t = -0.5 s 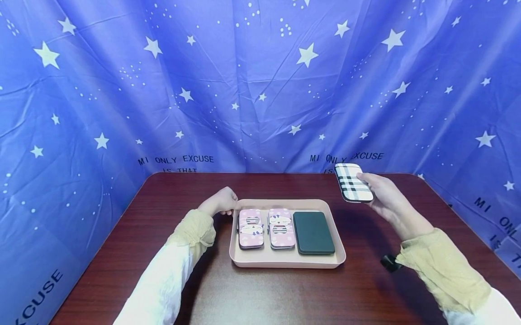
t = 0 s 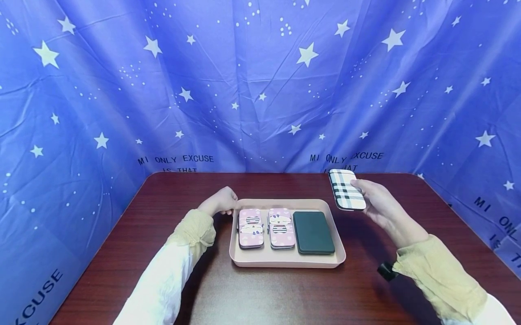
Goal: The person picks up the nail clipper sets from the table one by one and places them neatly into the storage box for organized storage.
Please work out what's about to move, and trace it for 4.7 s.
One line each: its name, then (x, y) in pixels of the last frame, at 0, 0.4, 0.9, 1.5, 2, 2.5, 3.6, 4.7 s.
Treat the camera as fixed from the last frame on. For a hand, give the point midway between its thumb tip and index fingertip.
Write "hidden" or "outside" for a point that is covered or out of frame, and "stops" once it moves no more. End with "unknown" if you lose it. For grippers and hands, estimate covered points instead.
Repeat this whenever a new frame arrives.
black and white plaid nail clipper case: (347, 190) (343, 197) (335, 205) (321, 213) (317, 217) (313, 219) (310, 224) (313, 226)
right hand: (359, 182) (354, 190) (345, 198) (332, 205) (328, 207) (324, 209) (321, 214) (323, 218)

